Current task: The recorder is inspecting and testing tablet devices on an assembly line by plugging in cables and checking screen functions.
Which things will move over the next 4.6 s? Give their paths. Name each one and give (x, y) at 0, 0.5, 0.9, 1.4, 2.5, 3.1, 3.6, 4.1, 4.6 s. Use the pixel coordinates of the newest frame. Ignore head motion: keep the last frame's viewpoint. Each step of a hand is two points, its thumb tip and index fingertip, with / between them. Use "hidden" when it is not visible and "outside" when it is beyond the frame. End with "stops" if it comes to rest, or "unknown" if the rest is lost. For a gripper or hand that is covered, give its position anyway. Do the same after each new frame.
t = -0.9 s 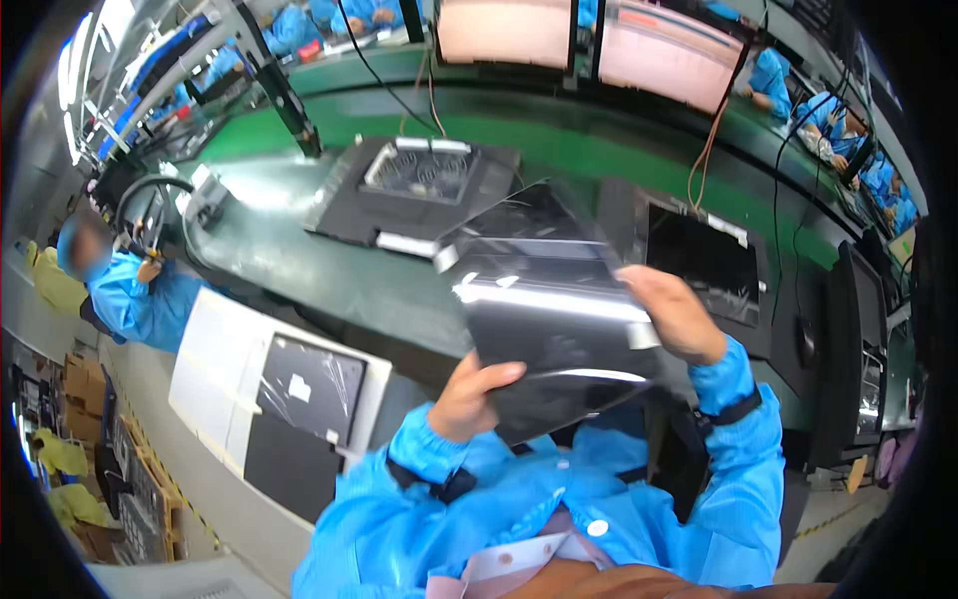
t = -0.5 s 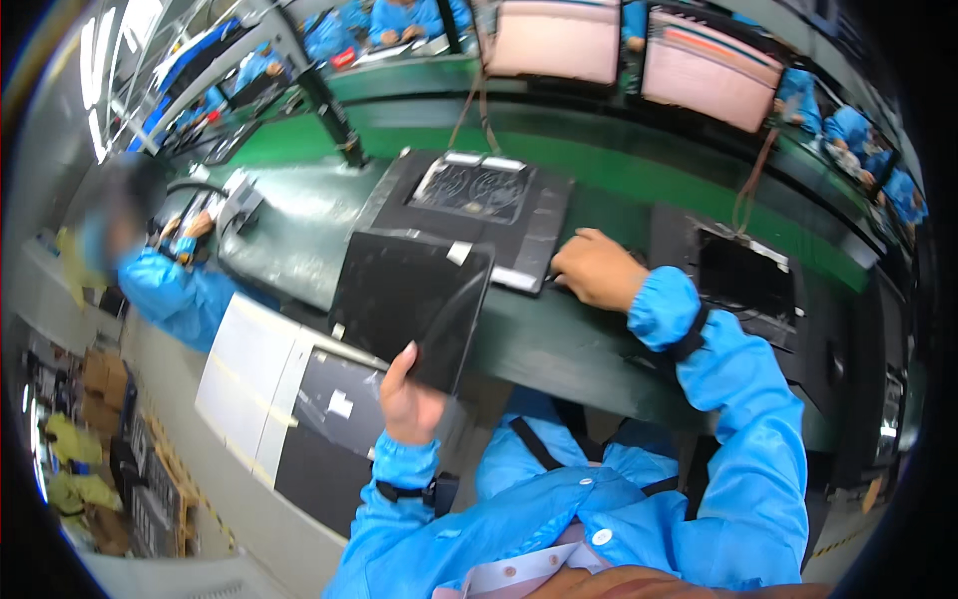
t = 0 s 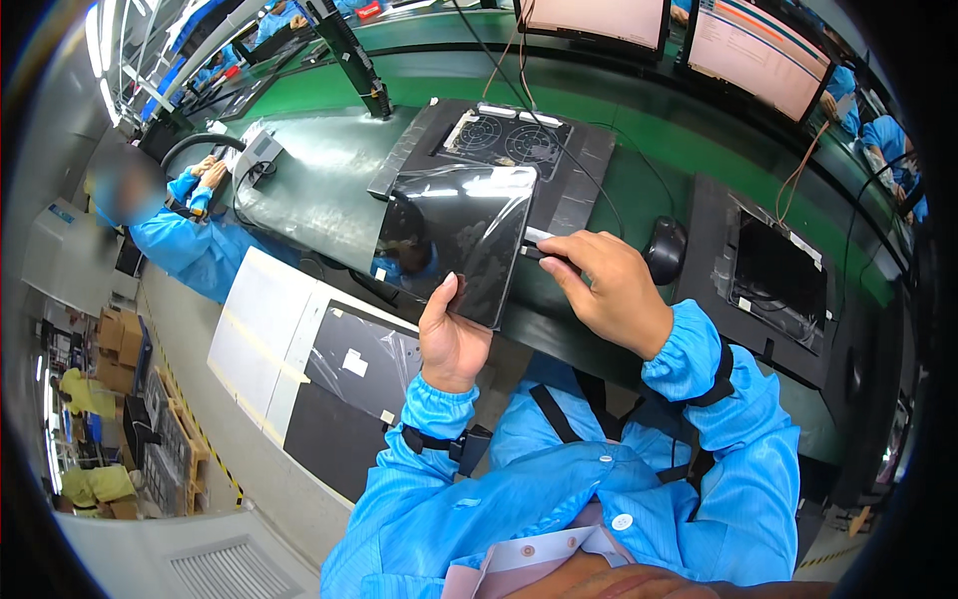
film-wrapped black tablet: (452, 244) (457, 246) (488, 211) (511, 154) stops
film-wrapped gray tablet with white label: (780, 277) (780, 277) (780, 277) (780, 277) (780, 277) (795, 298) (567, 340) (595, 349) (564, 366)
black pen: (674, 346) (674, 346) (674, 346) (674, 346) (674, 346) (683, 344) (690, 341) (653, 404) (696, 398)
black USB cable with plug: (533, 253) (541, 257) (579, 211) (593, 174) stops
black USB cable with silver plug: hidden hidden hidden hidden (816, 305) (864, 316) (817, 354) stops
left hand: (448, 278)/(467, 256) (459, 280)/(476, 256) (496, 235)/(516, 224) (523, 184)/(542, 201) (689, 305)/(703, 265) (770, 308)/(802, 284) (528, 340)/(536, 311) (579, 356)/(582, 333) (537, 361)/(542, 338)
right hand: (552, 268)/(549, 248) (562, 273)/(558, 256) (571, 247)/(571, 216) (565, 214)/(558, 192) (822, 326)/(823, 313) (857, 321)/(867, 303) (714, 363)/(721, 349) (611, 375)/(614, 363) (650, 363)/(647, 346)

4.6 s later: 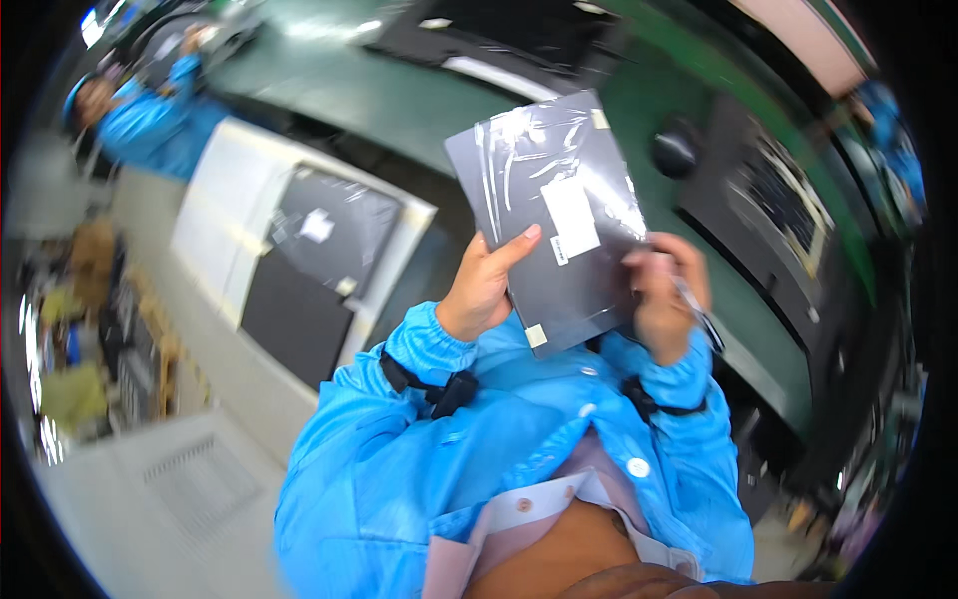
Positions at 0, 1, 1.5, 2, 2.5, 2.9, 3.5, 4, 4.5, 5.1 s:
film-wrapped gray tablet with white label: (557, 220) (273, 320) (212, 232) (222, 251) stops
film-wrapped gray tablet with white label: (332, 229) (332, 229) (237, 171) (246, 169) stops
glossy film-wrapped tablet: (861, 455) (861, 455) (861, 455) (861, 455) (861, 455) (861, 455) (867, 451) hidden (719, 315) (612, 287)
black pen: (696, 311) (705, 291) (701, 254) (704, 281) stops
black USB cable with silver plug: (815, 319) (815, 319) (815, 319) (815, 319) (815, 319) (815, 319) (815, 319) (815, 319) (801, 327) (779, 340)
left hand: (519, 228)/(528, 205) (364, 300)/(324, 270) (246, 230)/(229, 207) (343, 205)/(348, 195) (651, 253)/(665, 253) (642, 234)/(649, 232) (655, 253)/(670, 253) (709, 368)/(774, 280) (635, 310)/(642, 293) (532, 288)/(536, 258)
right hand: (650, 256)/(648, 237) (717, 281)/(730, 260) (712, 279)/(736, 268) (832, 354)/(855, 349) (822, 350)/(840, 344) (858, 382)/(871, 384) (870, 411)/(876, 419) unknown

